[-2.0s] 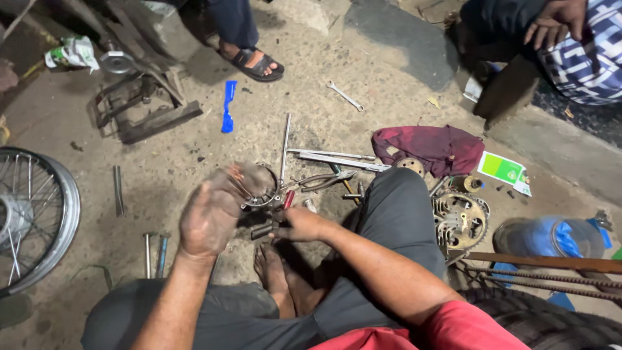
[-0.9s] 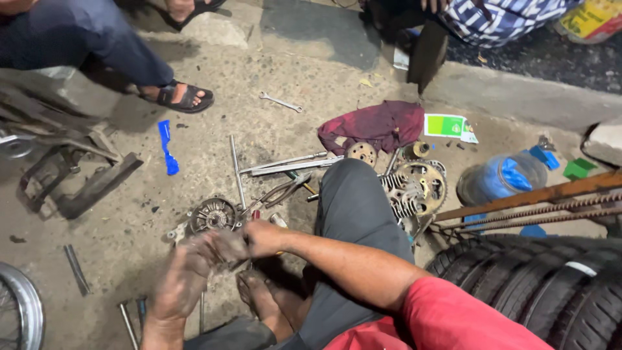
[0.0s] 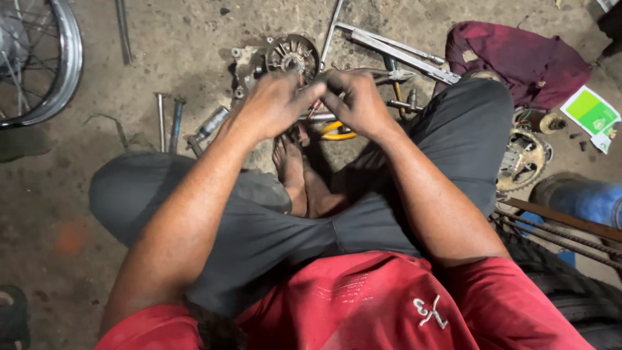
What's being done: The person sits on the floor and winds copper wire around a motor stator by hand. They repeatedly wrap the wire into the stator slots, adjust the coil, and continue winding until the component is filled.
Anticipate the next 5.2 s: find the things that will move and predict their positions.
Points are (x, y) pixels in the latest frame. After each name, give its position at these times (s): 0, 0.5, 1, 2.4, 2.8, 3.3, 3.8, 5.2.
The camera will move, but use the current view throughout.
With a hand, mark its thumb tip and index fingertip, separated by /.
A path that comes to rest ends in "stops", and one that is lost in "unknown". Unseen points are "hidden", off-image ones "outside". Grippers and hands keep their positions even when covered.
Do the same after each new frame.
copper wire bundle: (309, 109) (285, 43) hidden hidden hidden (321, 105) (304, 90) (268, 21)
left hand: (319, 76)/(301, 82) (305, 58)/(301, 48) (297, 30)/(291, 18) (308, 80)/(345, 90) (332, 110)/(338, 121) (331, 114)/(330, 127) (314, 63)/(300, 100) (266, 30)/(304, 56)
right hand: (315, 101)/(313, 92) (318, 119)/(311, 100) (311, 98)/(307, 85) (317, 125)/(312, 93) (330, 94)/(324, 88) (318, 103)/(317, 91) (335, 74)/(332, 57) (312, 101)/(308, 94)

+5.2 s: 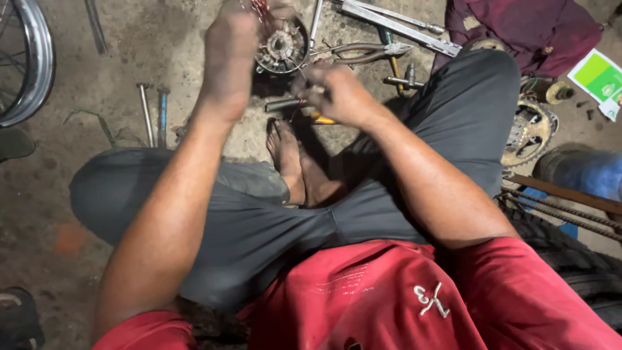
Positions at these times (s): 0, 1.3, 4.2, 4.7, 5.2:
copper wire bundle: (259, 10) hidden (282, 42) hidden hidden
left hand: (256, 21)/(298, 46) (321, 78)/(318, 106) (279, 56)/(276, 45) (313, 114)/(300, 115) (277, 108)/(258, 112)
right hand: (309, 92)/(304, 85) (320, 100)/(318, 57) (325, 51)/(317, 71) unknown

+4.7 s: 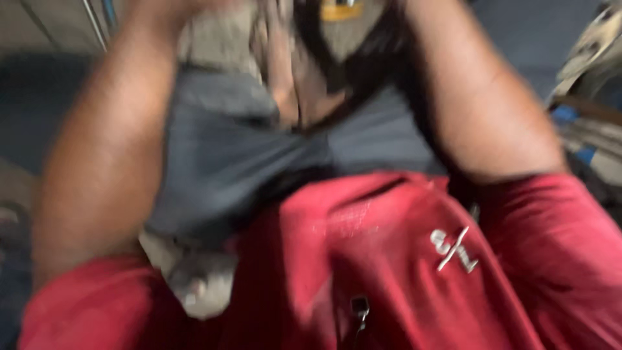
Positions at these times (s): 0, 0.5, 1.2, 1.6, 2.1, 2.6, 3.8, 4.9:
copper wire bundle: hidden hidden outside outside outside (281, 1) outside outside
small copper-wound stator coil: hidden hidden hidden hidden hidden (324, 6) outside hidden
left hand: (298, 34)/(282, 37) (251, 28)/(229, 34) outside outside outside outside outside outside

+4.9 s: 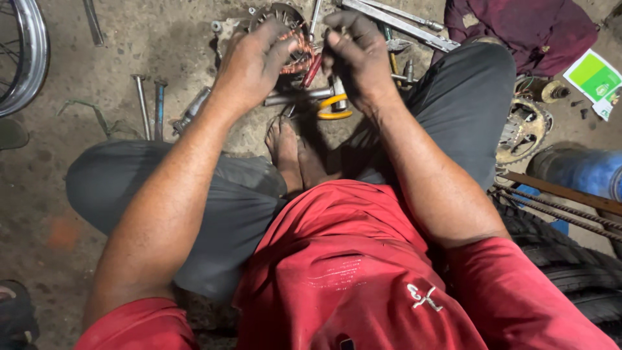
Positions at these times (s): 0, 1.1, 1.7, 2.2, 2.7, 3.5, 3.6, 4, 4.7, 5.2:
copper wire bundle: (296, 53) (245, 10) (326, 102) (335, 108) (280, 25) (295, 57) (300, 62) (297, 79) (299, 93) (293, 91)
left hand: (293, 44)/(289, 34) outside/(213, 6) (318, 75)/(316, 69) (333, 85)/(323, 81) (255, 5)/(252, 15) (288, 72)/(294, 27) (290, 78)/(297, 35) (273, 86)/(288, 45) (281, 91)/(281, 86) (276, 91)/(280, 67)
right hand: (327, 37)/(325, 24) (303, 74)/(298, 66) (336, 20)/(344, 18) unknown

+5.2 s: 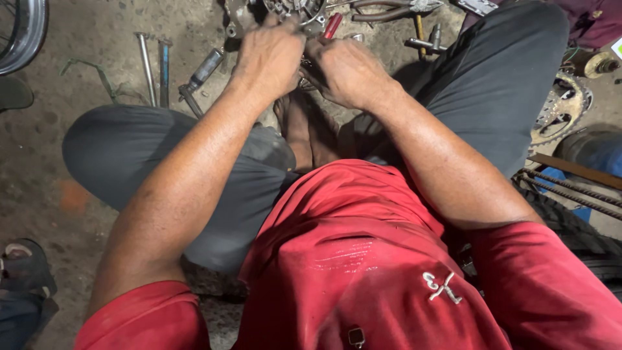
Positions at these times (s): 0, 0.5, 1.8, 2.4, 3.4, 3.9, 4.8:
copper wire bundle: (306, 66) (306, 46) (319, 22) outside (313, 22) (327, 46) outside
small copper-wound stator coil: hidden hidden (349, 20) (346, 43) hidden hidden (345, 38)
left hand: (288, 66)/(293, 38) (300, 58)/(293, 39) (312, 6)/(320, 20) outside outside (287, 46)/(296, 33) outside
right hand: (308, 74)/(319, 56) (313, 71)/(316, 55) outside/(344, 3) (353, 1)/(342, 24) (333, 21)/(322, 42) outside outside/(340, 4)

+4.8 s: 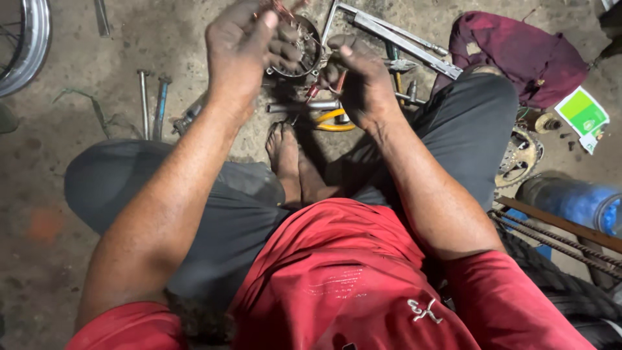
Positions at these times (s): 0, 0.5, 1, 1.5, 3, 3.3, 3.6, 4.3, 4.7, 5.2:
copper wire bundle: (280, 10) (277, 4) outside outside (328, 81) (302, 61) (272, 37) (203, 2) outside (331, 165)
small copper-wound stator coil: (340, 81) (329, 95) hidden hidden (335, 111) hidden hidden hidden hidden hidden
left hand: (271, 22)/(278, 12) outside outside (271, 16)/(283, 16) (317, 93)/(328, 82) (310, 75)/(308, 68) (280, 40)/(269, 44) (213, 8)/(201, 20) (185, 1)/(191, 16) (310, 137)/(319, 126)
right hand: (344, 51)/(336, 53) (354, 43)/(331, 70) (325, 68)/(325, 88) (344, 78)/(349, 79) (340, 83)/(332, 84) (314, 90)/(314, 92) (319, 92)/(318, 96) (326, 82)/(320, 95) (316, 92)/(327, 109) (381, 58)/(386, 83)

